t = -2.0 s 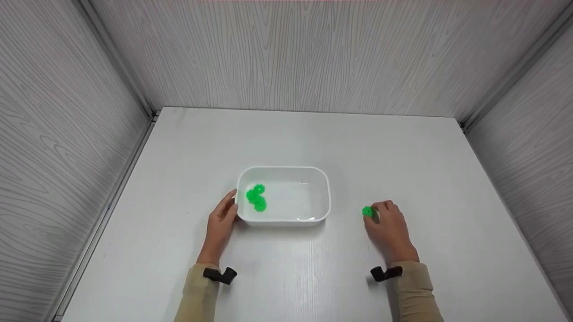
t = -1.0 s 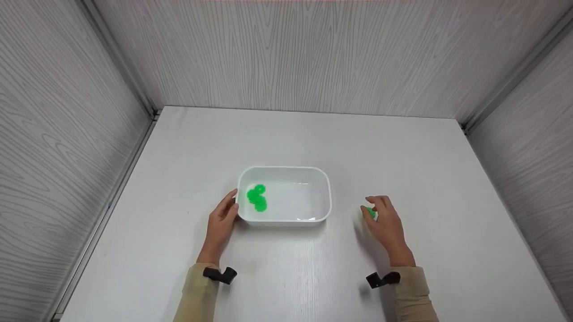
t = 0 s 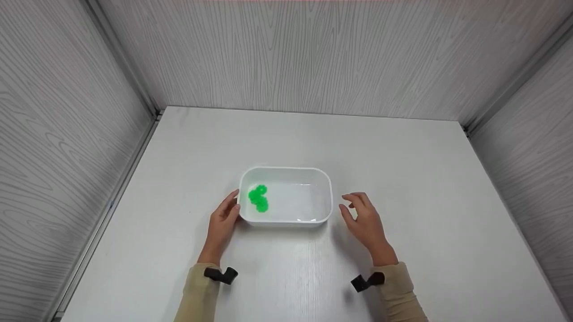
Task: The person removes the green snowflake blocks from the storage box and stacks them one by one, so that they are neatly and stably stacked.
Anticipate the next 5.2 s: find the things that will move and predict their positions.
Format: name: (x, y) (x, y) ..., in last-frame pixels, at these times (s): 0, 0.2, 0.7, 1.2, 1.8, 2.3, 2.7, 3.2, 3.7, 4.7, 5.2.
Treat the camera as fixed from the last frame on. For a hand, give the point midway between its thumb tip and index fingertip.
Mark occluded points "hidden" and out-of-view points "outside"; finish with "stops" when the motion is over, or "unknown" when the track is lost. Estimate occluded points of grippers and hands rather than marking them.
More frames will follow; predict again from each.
right hand: (338, 198) (332, 197) (314, 192) (292, 190) (270, 191) (257, 188) (251, 185) (249, 185) (249, 190) (250, 189) (258, 190)

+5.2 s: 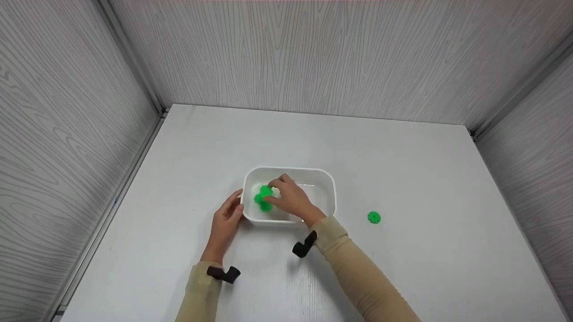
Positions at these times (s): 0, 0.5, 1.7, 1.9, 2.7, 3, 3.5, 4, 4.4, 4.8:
green snowflake block: (266, 191) (275, 192) (308, 202) (315, 204) (355, 206) (371, 211) (376, 217) stops
right hand: (262, 189) (270, 189) (303, 198) (309, 201) (349, 202) (365, 208) (373, 214) stops

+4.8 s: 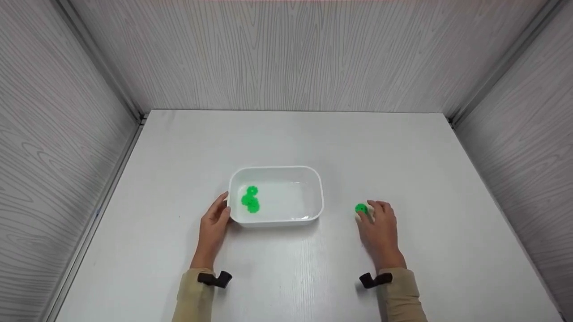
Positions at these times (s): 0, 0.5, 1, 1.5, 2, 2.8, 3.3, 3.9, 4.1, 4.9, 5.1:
right hand: (359, 202) (349, 196) (329, 190) (301, 187) (271, 185) (242, 186) (241, 192) (242, 198) (243, 197) (245, 193) (249, 192)

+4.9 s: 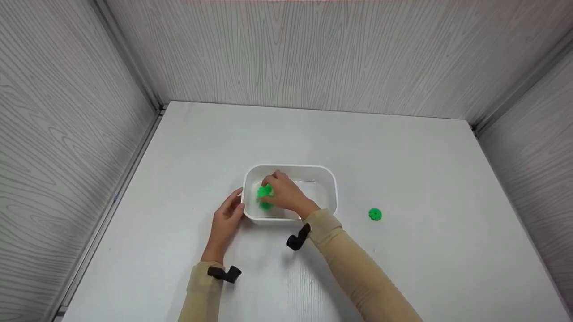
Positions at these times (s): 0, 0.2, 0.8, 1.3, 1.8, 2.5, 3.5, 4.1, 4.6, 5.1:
green snowflake block: (264, 191) (267, 191) (278, 191) (291, 191) (315, 190) (345, 199) (380, 212) stops
right hand: (258, 189) (262, 189) (273, 189) (286, 189) (310, 187) (339, 196) (374, 208) (372, 208) (372, 207) (370, 201)

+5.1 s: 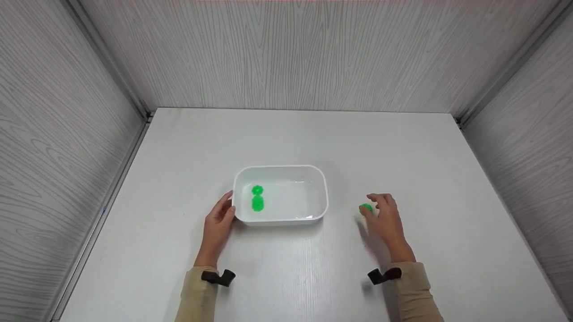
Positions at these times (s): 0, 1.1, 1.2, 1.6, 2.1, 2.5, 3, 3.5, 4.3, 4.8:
right hand: (359, 198) (324, 192) (320, 192) (300, 192) (272, 192) (259, 193) (252, 198) (253, 203) (254, 200) (253, 195)

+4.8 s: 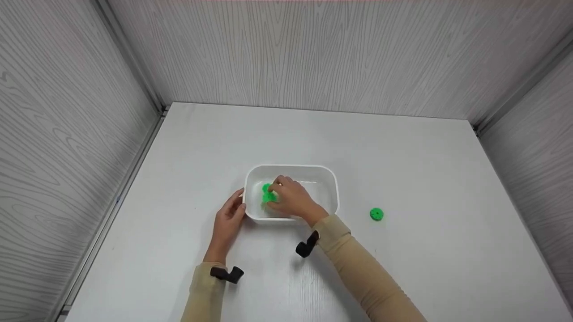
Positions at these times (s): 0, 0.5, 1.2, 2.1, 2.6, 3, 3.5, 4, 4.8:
green snowflake block: (272, 197) (277, 197) (293, 196) (319, 200) (341, 201) (358, 205) (377, 210) stops
right hand: (264, 193) (274, 194) (289, 194) (314, 197) (337, 197) (354, 201) (372, 206) stops

